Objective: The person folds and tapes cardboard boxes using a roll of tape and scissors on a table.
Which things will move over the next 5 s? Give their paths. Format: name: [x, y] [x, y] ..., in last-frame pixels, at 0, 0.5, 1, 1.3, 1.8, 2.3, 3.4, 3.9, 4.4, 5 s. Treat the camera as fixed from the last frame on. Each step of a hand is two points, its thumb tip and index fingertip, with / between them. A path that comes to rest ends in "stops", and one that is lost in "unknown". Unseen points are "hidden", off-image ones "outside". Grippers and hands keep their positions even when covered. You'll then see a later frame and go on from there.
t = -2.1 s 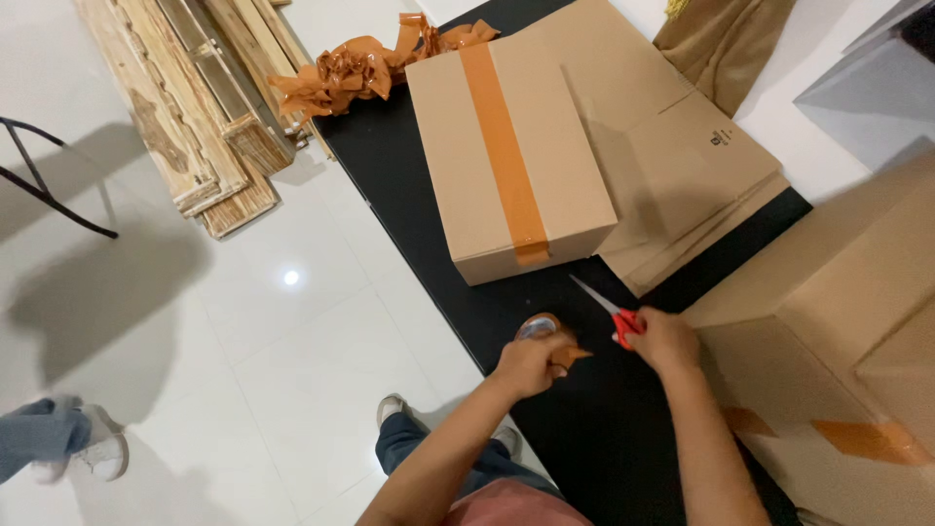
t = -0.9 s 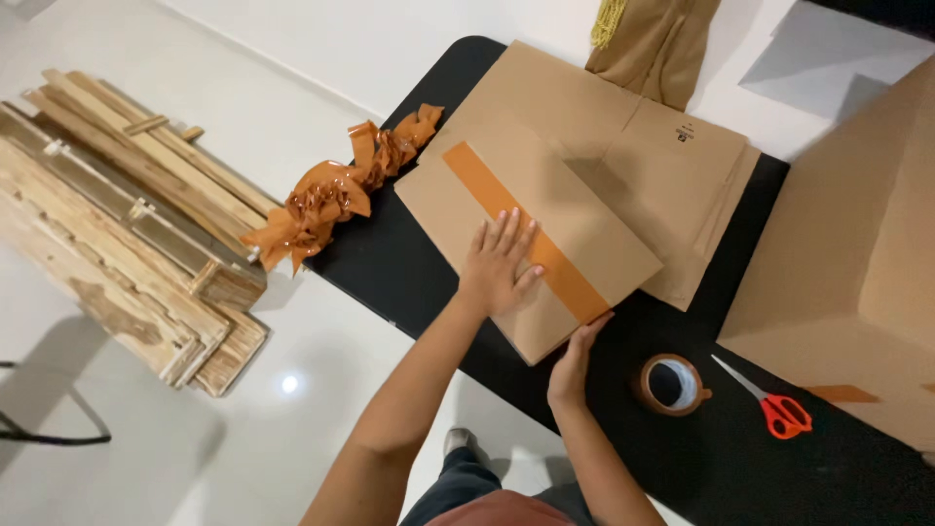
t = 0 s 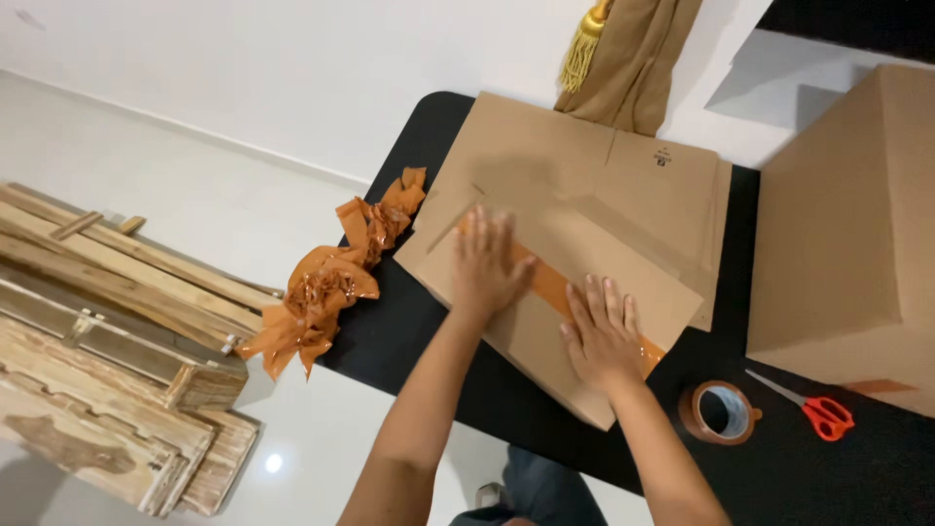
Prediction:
small cardboard box: [548, 300] [552, 292] [575, 300] [665, 219] [597, 237] [541, 280] [547, 260] [550, 249] [559, 276] [552, 277]
left hand: [536, 261]/[510, 215] [481, 211]/[485, 220] [458, 214]/[453, 217] [441, 158]/[463, 153] [476, 213]/[448, 192] [414, 271]/[396, 215] [392, 219]/[394, 192] [376, 231]/[372, 212] [474, 250]/[483, 231] [488, 254]/[502, 191]
right hand: [562, 325]/[570, 287] [618, 297]/[690, 266] [696, 337]/[690, 332] [701, 400]/[754, 354] [624, 363]/[645, 361] [636, 366]/[708, 329] [531, 210]/[543, 163] [545, 167]/[581, 123] [552, 204]/[573, 170] [649, 268]/[680, 240]

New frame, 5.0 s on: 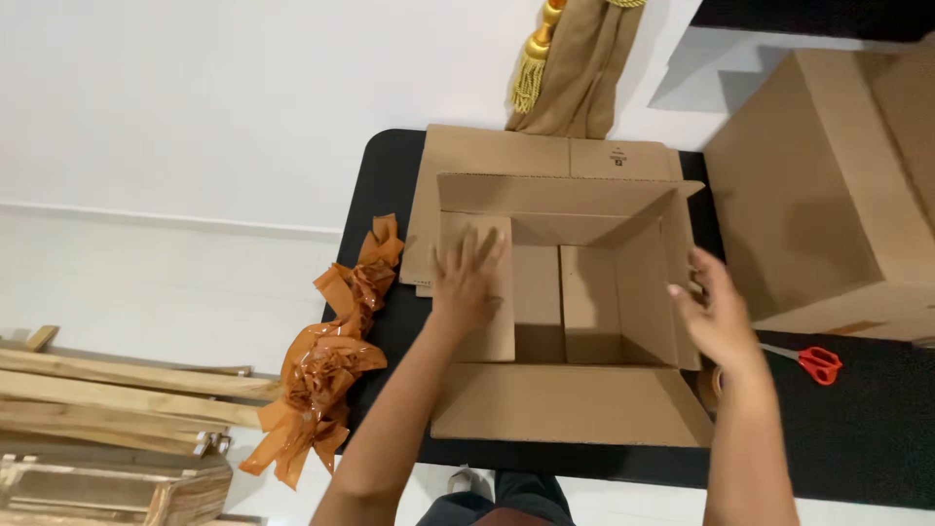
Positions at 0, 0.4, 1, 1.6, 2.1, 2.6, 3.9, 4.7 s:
small cardboard box: [567, 307] [560, 305] [569, 270] [560, 276] [543, 277] [560, 329] [599, 300] [606, 301]
left hand: [499, 299]/[502, 235] [474, 310]/[489, 263] [479, 342]/[455, 319] [511, 322]/[428, 313] [523, 349]/[441, 349] [536, 382]/[448, 359] [584, 317]/[581, 283] [652, 272]/[625, 234]
right hand: [675, 287]/[693, 252] [598, 321]/[604, 283] [692, 273]/[656, 271] [601, 370]/[656, 344] [652, 256]/[643, 235] [651, 385]/[645, 294] [602, 347]/[600, 309] [752, 368]/[753, 353]

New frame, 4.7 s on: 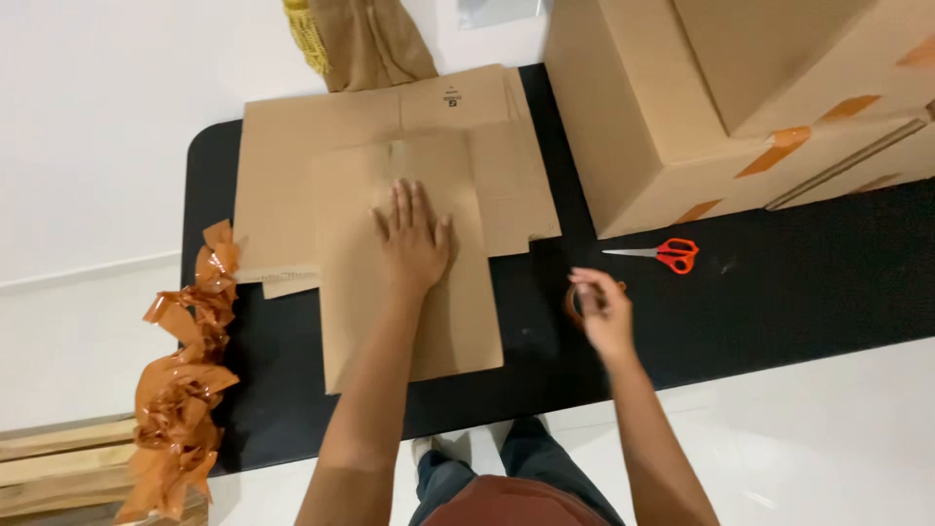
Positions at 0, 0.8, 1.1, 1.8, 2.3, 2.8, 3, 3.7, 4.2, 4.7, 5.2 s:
small cardboard box: [406, 260] [406, 260] [406, 260] [406, 260] [406, 260] [406, 260] [406, 260] [406, 260] [356, 275] stops
roll of orange-brown tape: [589, 302] [587, 303] [592, 306] [530, 237] [389, 188] [393, 199] [399, 207] [424, 195] [414, 188] [397, 262] [400, 261]
right hand: [579, 284]/[577, 269] [620, 292]/[614, 281] [624, 300]/[619, 289] [558, 216]/[547, 212] [395, 151]/[394, 146] [379, 158]/[382, 161] [383, 160]/[385, 166] [435, 137]/[432, 142] [481, 192]/[483, 201] [466, 223]/[468, 221] [461, 234]/[462, 231]

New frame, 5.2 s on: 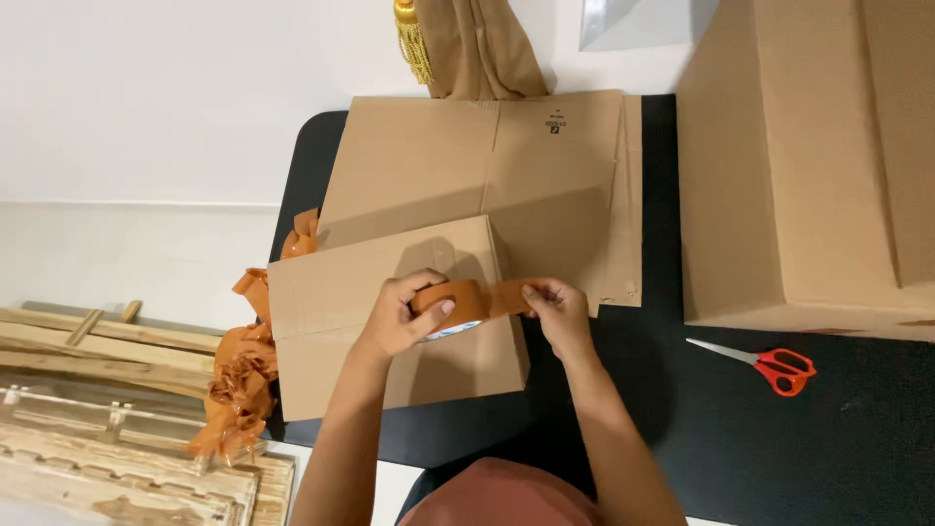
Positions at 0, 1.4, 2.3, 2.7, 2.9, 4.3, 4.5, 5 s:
small cardboard box: [397, 321] [397, 321] [353, 334] [362, 329] [360, 329] [343, 328] [327, 328] [440, 257]
roll of orange-brown tape: [450, 308] [456, 304] [323, 336] [277, 350] [228, 350] [265, 368] [266, 369] [377, 357]
left hand: [452, 303]/[450, 295] [459, 296]/[457, 291] [337, 327]/[331, 324] [285, 362]/[287, 340] [251, 365]/[254, 333] [262, 333]/[267, 355] [264, 339]/[267, 358] [375, 327]/[391, 339]
right hand: [522, 287]/[526, 283] [492, 310]/[508, 270] [438, 337]/[478, 299] [431, 330]/[485, 298] [427, 332]/[481, 300] [320, 374]/[340, 320] [266, 409]/[290, 337] [405, 367]/[404, 285]

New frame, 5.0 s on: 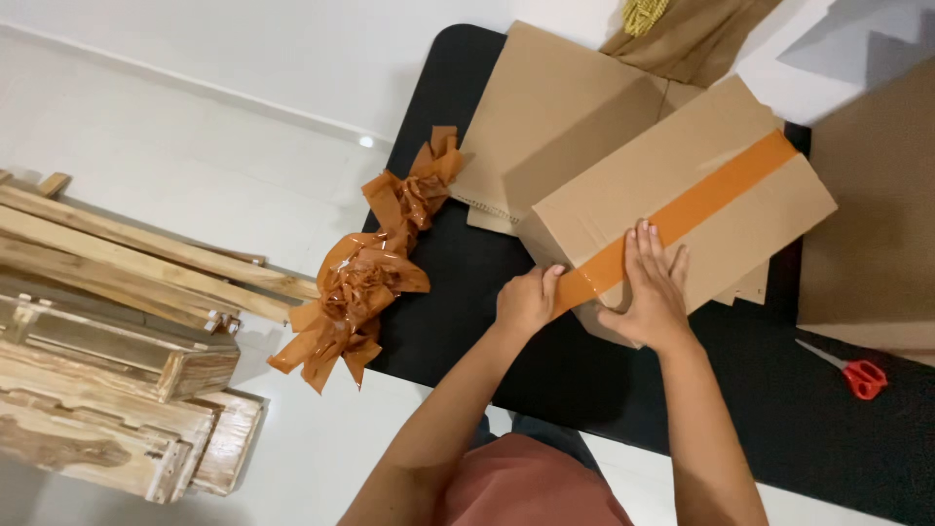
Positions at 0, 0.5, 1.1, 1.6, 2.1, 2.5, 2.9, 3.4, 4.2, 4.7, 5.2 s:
small cardboard box: [675, 212] [679, 199] [686, 182] [716, 166] stops
roll of orange-brown tape: [538, 300] [548, 299] [585, 305] [627, 300] [683, 301] [669, 300] [669, 303] [674, 304] [682, 314] stops
red-handled scissors: [847, 370] [847, 370] [847, 370] [847, 370] [847, 370] [840, 366] [831, 376] [828, 352] [778, 306] [769, 302] [758, 298]
left hand: [559, 268]/[547, 285] [566, 281]/[555, 263] [601, 276]/[588, 272] [630, 262]/[612, 262] [658, 258]/[645, 273] [646, 257]/[634, 272] [654, 258]/[641, 265] [663, 261]/[644, 266] [678, 280]/[666, 277] stops
right hand: [598, 315]/[633, 231] [580, 270]/[634, 210] [597, 268]/[652, 206] [727, 322]/[775, 295] [838, 391]/[846, 376] [838, 381]/[842, 363] [825, 401]/[828, 388] [815, 373]/[818, 349] [768, 335]/[771, 299] [760, 331]/[756, 297] [753, 327]/[750, 298]

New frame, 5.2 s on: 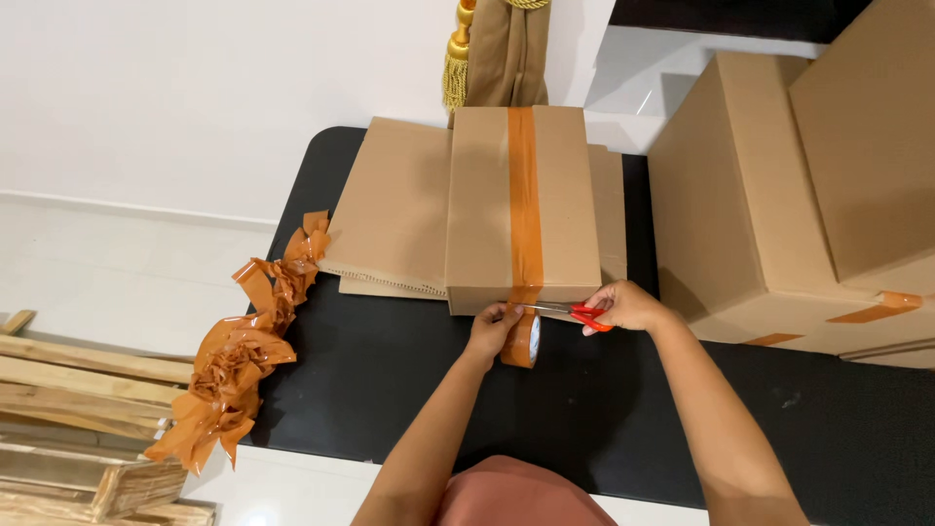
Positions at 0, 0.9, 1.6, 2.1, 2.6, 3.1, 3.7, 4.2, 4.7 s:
small cardboard box: [523, 207] [523, 207] [523, 207] [525, 206] [512, 199] [514, 200] [509, 191] stops
roll of orange-brown tape: [522, 340] [393, 351] [325, 351] stops
red-handled scissors: [573, 311] [553, 371] [597, 388] [625, 385] [653, 395] stops
left hand: [524, 306]/[520, 311] [421, 371]/[410, 340] [354, 363]/[366, 320] [534, 297]/[533, 253] [520, 289]/[537, 246] [499, 255]/[481, 216] [498, 257]/[481, 216] [500, 243]/[483, 207] [502, 247]/[480, 208]
right hand: [583, 339]/[584, 313] [560, 391]/[563, 378] [622, 400]/[619, 395] [613, 388]/[609, 388] [594, 316]/[594, 294] [497, 226]/[510, 195] [474, 162]/[494, 134] [468, 147]/[493, 115] [494, 236]/[500, 211]

